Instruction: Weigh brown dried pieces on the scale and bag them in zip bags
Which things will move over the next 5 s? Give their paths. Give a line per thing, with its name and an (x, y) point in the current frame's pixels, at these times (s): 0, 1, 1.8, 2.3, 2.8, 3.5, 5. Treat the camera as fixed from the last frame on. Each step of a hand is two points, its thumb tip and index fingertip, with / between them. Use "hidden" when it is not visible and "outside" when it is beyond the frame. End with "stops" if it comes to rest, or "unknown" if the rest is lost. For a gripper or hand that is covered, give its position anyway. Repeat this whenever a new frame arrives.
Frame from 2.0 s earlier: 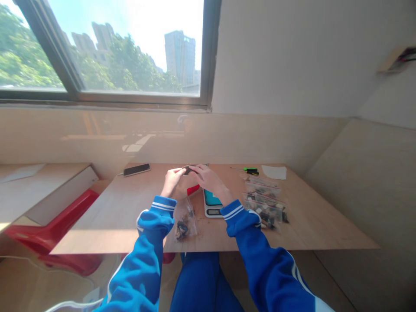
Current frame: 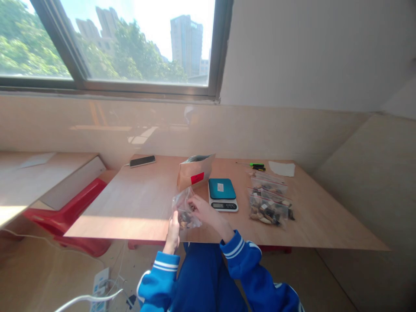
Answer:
clear zip bag: (185, 211) (181, 208) (187, 209) (189, 203) (190, 204) (190, 207) (182, 203)
handful of dark dried pieces: hidden hidden (189, 217) (187, 207) (191, 207) (195, 205) (202, 168)
left hand: (177, 209)/(183, 204) (171, 207)/(176, 200) (185, 222)/(184, 205) (181, 209)/(182, 205) (181, 207)/(188, 207) (188, 211)/(190, 211) (177, 215)/(179, 210)
right hand: (192, 212)/(186, 208) (198, 156)/(197, 158) (197, 206)/(193, 207) (191, 210)/(186, 202) (185, 217)/(185, 200) (186, 211)/(188, 206) (197, 171)/(197, 173)

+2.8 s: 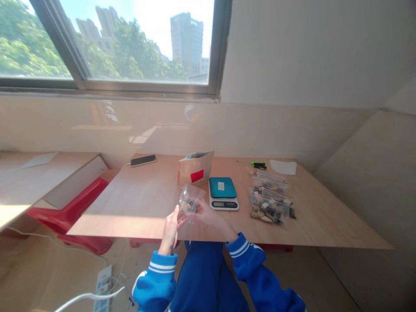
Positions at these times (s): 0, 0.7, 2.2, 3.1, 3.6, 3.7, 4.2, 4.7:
clear zip bag: (190, 203) (190, 206) (182, 202) (178, 204) (179, 203) (179, 203) (182, 204) (183, 205)
handful of dark dried pieces: (192, 205) (195, 204) (202, 167) (200, 151) (197, 153) (198, 152) hidden hidden
left hand: (182, 205)/(188, 206) (188, 210)/(190, 209) (178, 214)/(180, 209) (173, 213)/(176, 208) (172, 213)/(174, 210) (174, 214)/(174, 211) (179, 216)/(177, 210) (179, 217)/(178, 211)
right hand: (186, 215)/(185, 199) (187, 209)/(188, 205) (197, 170)/(197, 171) (202, 159)/(193, 151) (202, 154)/(195, 147) (207, 152)/(198, 147) (200, 158)/(196, 156) (205, 156)/(195, 157)

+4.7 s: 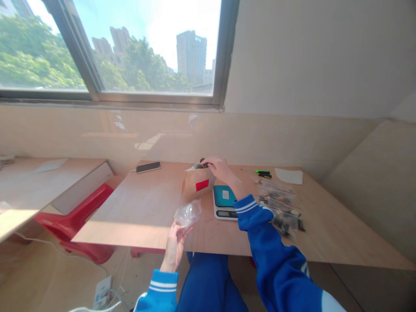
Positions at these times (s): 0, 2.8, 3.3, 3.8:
clear zip bag: (188, 214) (163, 213) stops
right hand: (210, 165)/(200, 165) (252, 226)/(246, 224) (260, 229)/(254, 226) (283, 210)/(279, 207)

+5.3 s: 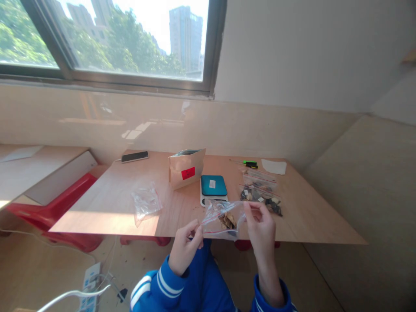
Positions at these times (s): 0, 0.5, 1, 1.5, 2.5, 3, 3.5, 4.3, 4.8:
clear zip bag: (222, 220) (202, 216) (199, 223) (195, 223) (189, 219) (182, 215) (175, 211) stops
handful of brown dried pieces: hidden hidden hidden hidden (195, 217) (196, 188) (184, 150) (189, 148) hidden
left hand: (203, 224)/(203, 240) (194, 218)/(191, 204) (187, 216)/(186, 205) (182, 213)/(188, 212) (178, 211)/(177, 209) unknown
right hand: (242, 204)/(243, 208) (226, 201)/(227, 199) (204, 229)/(194, 206) (195, 235)/(194, 219) (192, 222)/(188, 223) (189, 192)/(187, 187) (183, 149)/(182, 147) (186, 145)/(184, 148) (188, 141)/(185, 142)

